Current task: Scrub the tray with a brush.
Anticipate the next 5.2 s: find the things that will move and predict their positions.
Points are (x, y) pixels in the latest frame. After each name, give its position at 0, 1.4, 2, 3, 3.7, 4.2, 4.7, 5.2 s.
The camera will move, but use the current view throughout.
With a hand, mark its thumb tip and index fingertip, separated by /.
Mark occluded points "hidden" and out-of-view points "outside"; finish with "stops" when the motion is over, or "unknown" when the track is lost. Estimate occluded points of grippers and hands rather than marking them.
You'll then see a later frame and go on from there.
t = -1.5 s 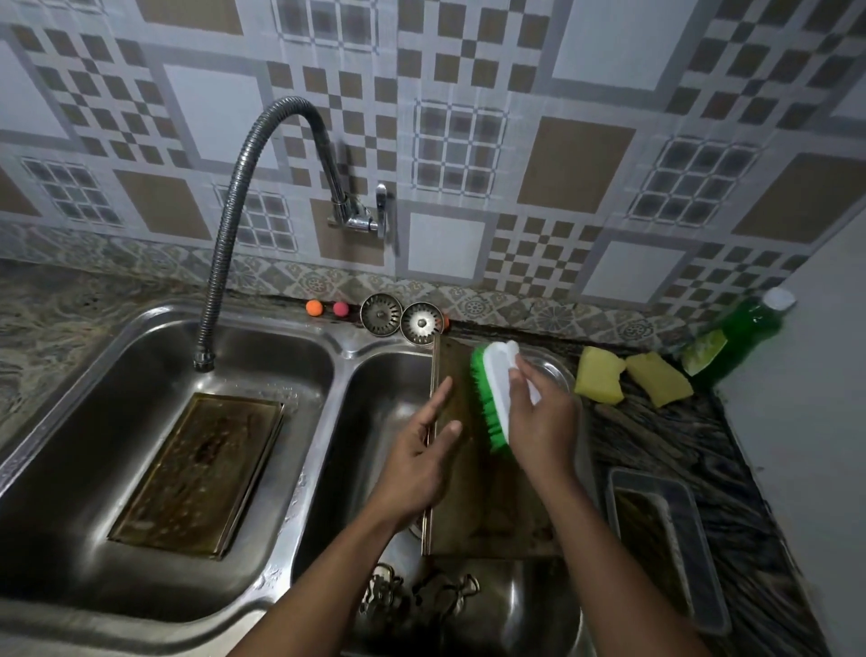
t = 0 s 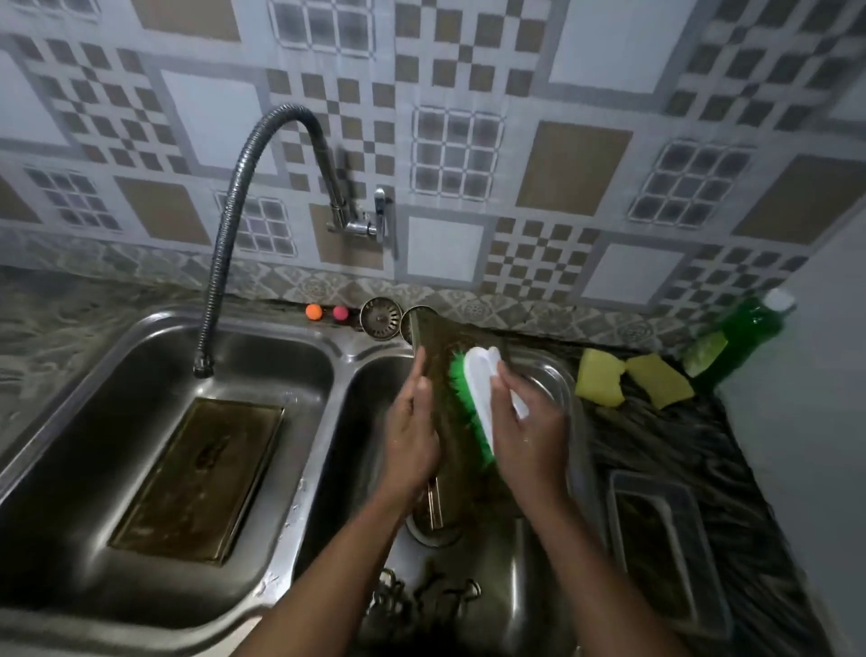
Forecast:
white scrub brush with green bristles: (479, 400) (511, 439) (491, 406) (464, 413) (233, 452) (265, 471) (292, 420) (568, 508)
stained rectangular metal tray: (457, 427) (455, 420) (447, 437) (392, 447) (172, 460) (195, 475) stops
left hand: (425, 378)/(423, 345) (422, 385)/(412, 348) (436, 405)/(440, 373) (320, 461)/(333, 415) (105, 472)/(133, 439) (142, 483)/(156, 461) (216, 453)/(233, 411) (423, 596)/(422, 572)
right hand: (496, 381)/(498, 363) (523, 422)/(524, 401) (475, 431)/(475, 390) (437, 458)/(450, 404) (210, 471)/(206, 465) (237, 489)/(244, 479) (288, 432)/(310, 411) (583, 515)/(598, 490)

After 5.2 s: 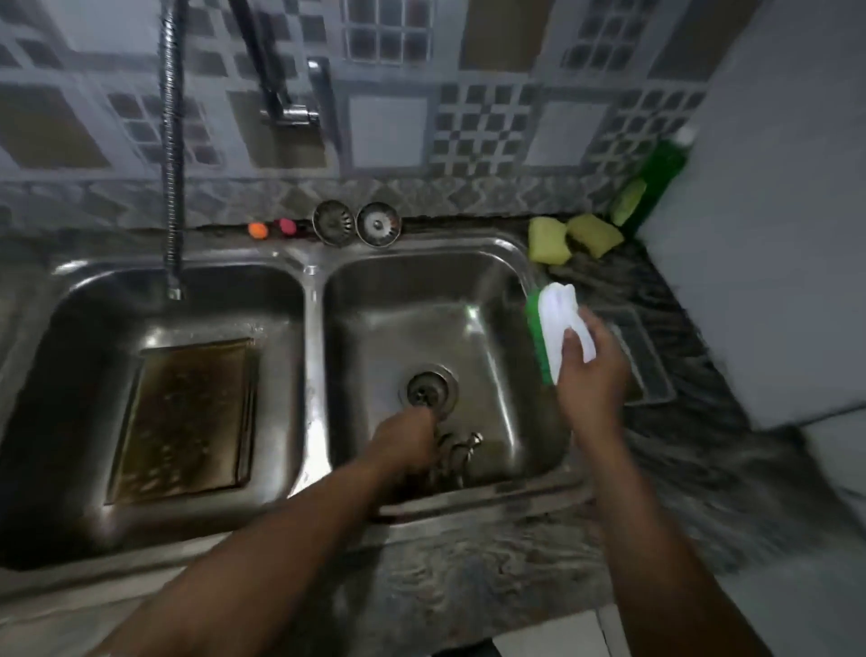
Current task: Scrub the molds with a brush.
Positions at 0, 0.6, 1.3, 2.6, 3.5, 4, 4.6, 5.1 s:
white scrub brush with green bristles: (558, 332) (612, 352) (518, 330) (507, 336) (484, 332) (489, 331) (492, 341) (466, 348)
round metal ring mold: hidden hidden (475, 338) (478, 340) (471, 360) (472, 339) (468, 335) (285, 393)
left hand: (449, 442)/(441, 429) (483, 441)/(465, 438) (506, 353)/(494, 329) (473, 333)/(488, 333) (467, 332)/(490, 330) (461, 335)/(483, 336) (483, 346)/(474, 319) (299, 388)/(272, 403)
right hand: (572, 331)/(578, 312) (617, 346)/(615, 333) (520, 314)/(516, 307) (501, 316)/(498, 311) (492, 313)/(490, 304) (499, 297)/(495, 307) (496, 309)/(494, 319) (471, 319)/(473, 324)

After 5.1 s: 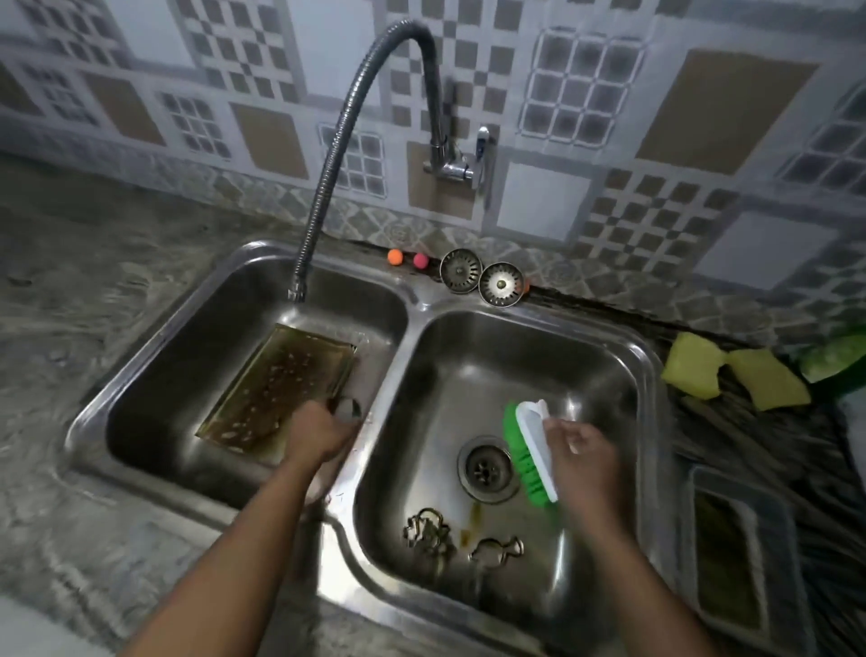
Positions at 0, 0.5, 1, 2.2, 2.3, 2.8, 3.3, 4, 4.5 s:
white scrub brush with green bristles: (532, 450) (552, 463) (556, 481) (722, 544) (732, 544) (600, 463) (579, 445) (591, 441) (585, 458)
round metal ring mold: (345, 410) (338, 432) (330, 453) stops
small shaped metal mold: (428, 528) (428, 528) hidden (519, 456) (522, 454) (564, 449) (557, 437) (552, 435) (548, 439)
left hand: (360, 411)/(335, 413) (367, 397)/(346, 394) (453, 542)/(451, 506) (518, 461)/(522, 452) (520, 462)/(523, 452) (558, 446)/(568, 437) (558, 438)/(567, 431) (561, 460)/(565, 426) (544, 443)/(531, 416)
right hand: (550, 421)/(550, 426) (572, 436)/(570, 438) (574, 453)/(573, 456) (741, 527)/(744, 527) (750, 529)/(750, 529) (624, 433)/(623, 437) (594, 422)/(591, 423) (609, 425)/(607, 415) (611, 428)/(604, 433)

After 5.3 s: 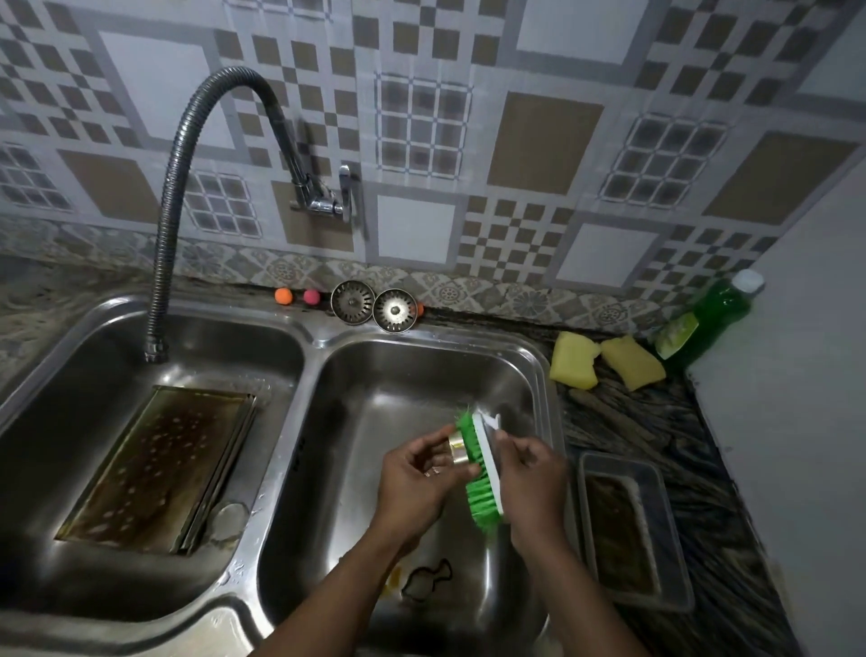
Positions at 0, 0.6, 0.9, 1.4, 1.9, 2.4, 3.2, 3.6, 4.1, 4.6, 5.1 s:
white scrub brush with green bristles: (482, 466) (478, 463) (480, 467) (485, 472) (491, 486) (484, 492) (466, 477) (442, 454) (431, 489) (518, 456) (616, 522)
small shaped metal mold: (453, 450) (453, 488) (453, 486) (460, 474) (450, 492) (446, 464) (439, 469) (391, 436) (227, 488) (240, 505) (240, 505)
fish-shaped metal mold: (426, 580) (426, 580) (426, 580) (426, 580) (426, 580) (426, 580) (426, 580) (426, 580) (426, 580) (426, 580) (443, 566)
left hand: (471, 477)/(456, 432) (473, 512)/(418, 410) (470, 510)/(422, 408) (471, 469)/(476, 458) (460, 519)/(442, 427) (444, 463)/(441, 433) (439, 454)/(465, 460) (387, 433)/(398, 419) (247, 485)/(242, 502) (370, 469)/(363, 445) (443, 576)/(440, 557)
right hand: (501, 433)/(495, 446) (482, 446)/(483, 438) (485, 442)/(484, 440) (497, 452)/(496, 445) (501, 452)/(501, 457) (491, 469)/(490, 464) (477, 458)/(478, 448) (458, 426)/(457, 427) (440, 458)/(441, 461) (535, 439)/(535, 434) (628, 508)/(636, 496)

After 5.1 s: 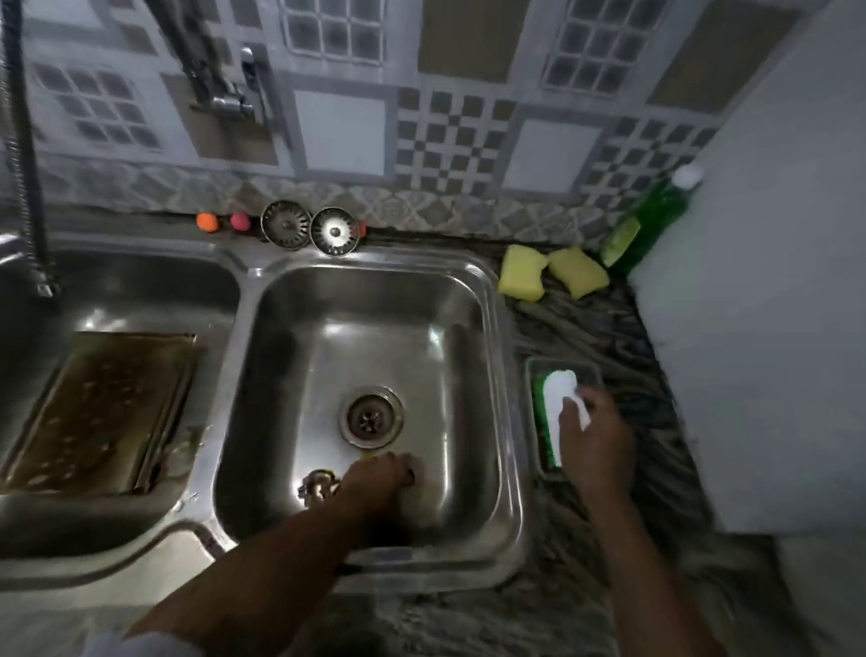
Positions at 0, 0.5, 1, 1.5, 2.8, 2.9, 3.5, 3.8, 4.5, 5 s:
white scrub brush with green bristles: (558, 415) (559, 402) (451, 359) (468, 355) (462, 375) (461, 376) (433, 368) (424, 351) (397, 373) (446, 366)
fish-shaped metal mold: (405, 474) (412, 406) (424, 368) (455, 389) (422, 351) (425, 355) (414, 388) (404, 363) (171, 433) (170, 483)
left hand: (404, 482)/(402, 467) (424, 429)/(423, 392) (451, 384)/(449, 344) (462, 391)/(457, 347) (426, 349)/(428, 336) (427, 352)/(437, 345) (410, 364)/(431, 371) (406, 355)/(419, 345) (196, 434)/(192, 451) (274, 362)/(258, 343)
right hand: (568, 401)/(576, 391) (575, 388)/(577, 379) (463, 342)/(469, 337) (477, 332)/(479, 327) (481, 343)/(477, 345) (478, 346)/(476, 346) (447, 346)/(444, 339) (448, 318)/(445, 329) (409, 359)/(407, 341) (460, 356)/(459, 338)

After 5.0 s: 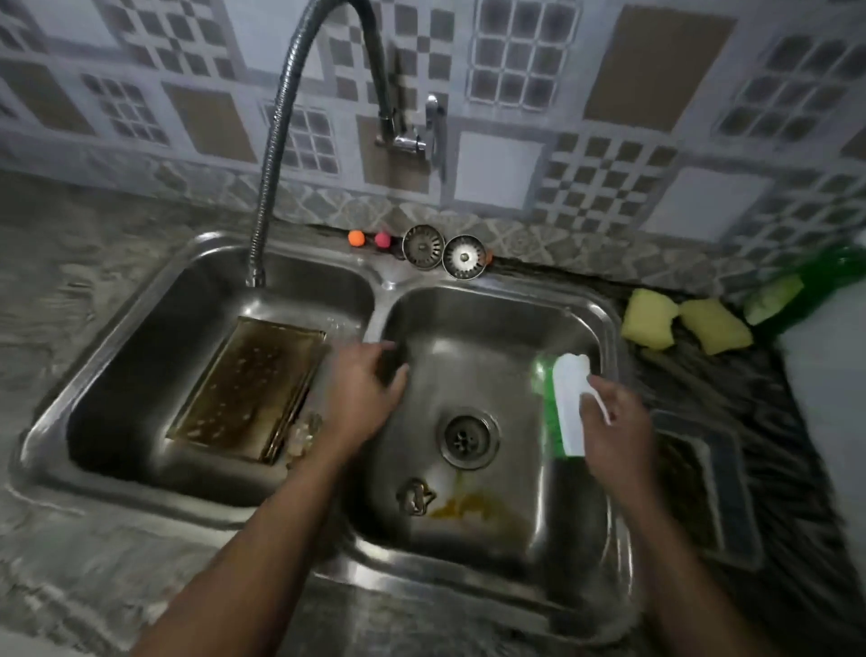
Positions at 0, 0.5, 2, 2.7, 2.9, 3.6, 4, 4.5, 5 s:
white scrub brush with green bristles: (568, 404) (692, 466) (566, 406) (569, 393) (573, 397) (566, 391) (570, 406) (569, 403) (548, 403)
small ridged metal mold: (415, 497) hidden (525, 398) (542, 378) (548, 377) (547, 386) (534, 411) (536, 386) (526, 401)
left hand: (405, 370)/(392, 350) (425, 490)/(427, 475) (554, 414)/(547, 388) (554, 392)/(544, 371) (559, 397)/(543, 367) (553, 405)/(546, 378) (540, 420)/(529, 365) (543, 397)/(546, 381) (530, 388)/(549, 393)
right hand: (586, 396)/(585, 378) (708, 461)/(714, 446) (582, 387)/(584, 377) (593, 366)/(592, 368) (601, 366)/(593, 370) (593, 364)/(588, 367) (586, 382)/(584, 380) (592, 376)/(591, 379) (562, 392)/(561, 382)

